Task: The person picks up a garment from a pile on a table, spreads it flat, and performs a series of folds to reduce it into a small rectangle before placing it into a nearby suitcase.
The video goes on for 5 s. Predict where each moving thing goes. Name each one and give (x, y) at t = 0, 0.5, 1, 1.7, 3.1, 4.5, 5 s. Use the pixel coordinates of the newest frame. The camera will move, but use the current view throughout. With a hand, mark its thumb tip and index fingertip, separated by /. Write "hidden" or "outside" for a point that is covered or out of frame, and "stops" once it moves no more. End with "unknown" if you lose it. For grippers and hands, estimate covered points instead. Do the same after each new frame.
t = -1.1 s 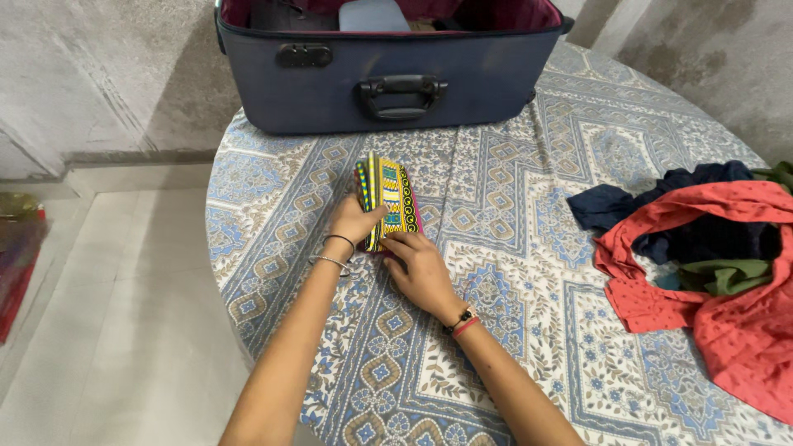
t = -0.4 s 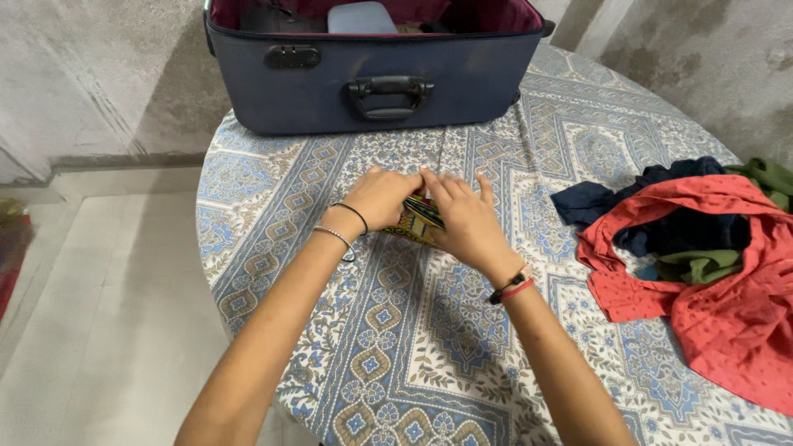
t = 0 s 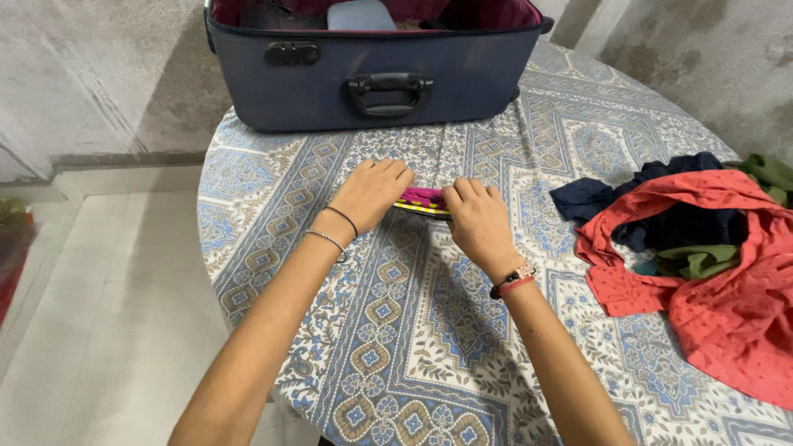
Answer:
folded magenta cloth with yellow patterned border: (421, 203) (416, 225) (412, 232) (411, 230) (448, 181) (420, 232) (419, 232)
left hand: (394, 189)/(405, 183) (377, 240)/(389, 219) (381, 249)/(376, 239) (384, 232)/(364, 229) (441, 207)/(431, 176) (403, 266)/(402, 242) (385, 243)/(366, 235)
right hand: (453, 213)/(447, 196) (443, 249)/(437, 227) (443, 260)/(446, 243) (441, 237)/(453, 242) (446, 204)/(460, 194) (431, 253)/(440, 232) (466, 238)/(474, 231)

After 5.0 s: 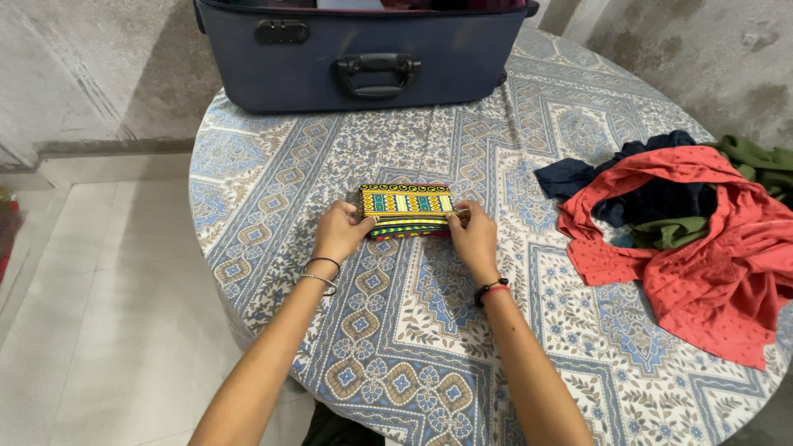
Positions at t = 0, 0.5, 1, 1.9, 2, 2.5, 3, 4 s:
folded magenta cloth with yellow patterned border: (406, 209) (410, 211) (416, 220) (414, 253) (412, 246) (401, 196) (368, 158) (365, 76)
left hand: (373, 220)/(355, 213) (370, 217)/(369, 226) (370, 225)/(376, 226) (363, 269)/(366, 253) (360, 264)/(362, 247) (351, 216)/(352, 201) (299, 183)/(302, 168) (303, 98)/(284, 70)
right hand: (452, 215)/(459, 208) (448, 218)/(452, 232) (463, 230)/(452, 232) (461, 276)/(452, 267) (459, 267)/(452, 259) (449, 212)/(443, 204) (433, 173)/(424, 170) (424, 86)/(421, 84)

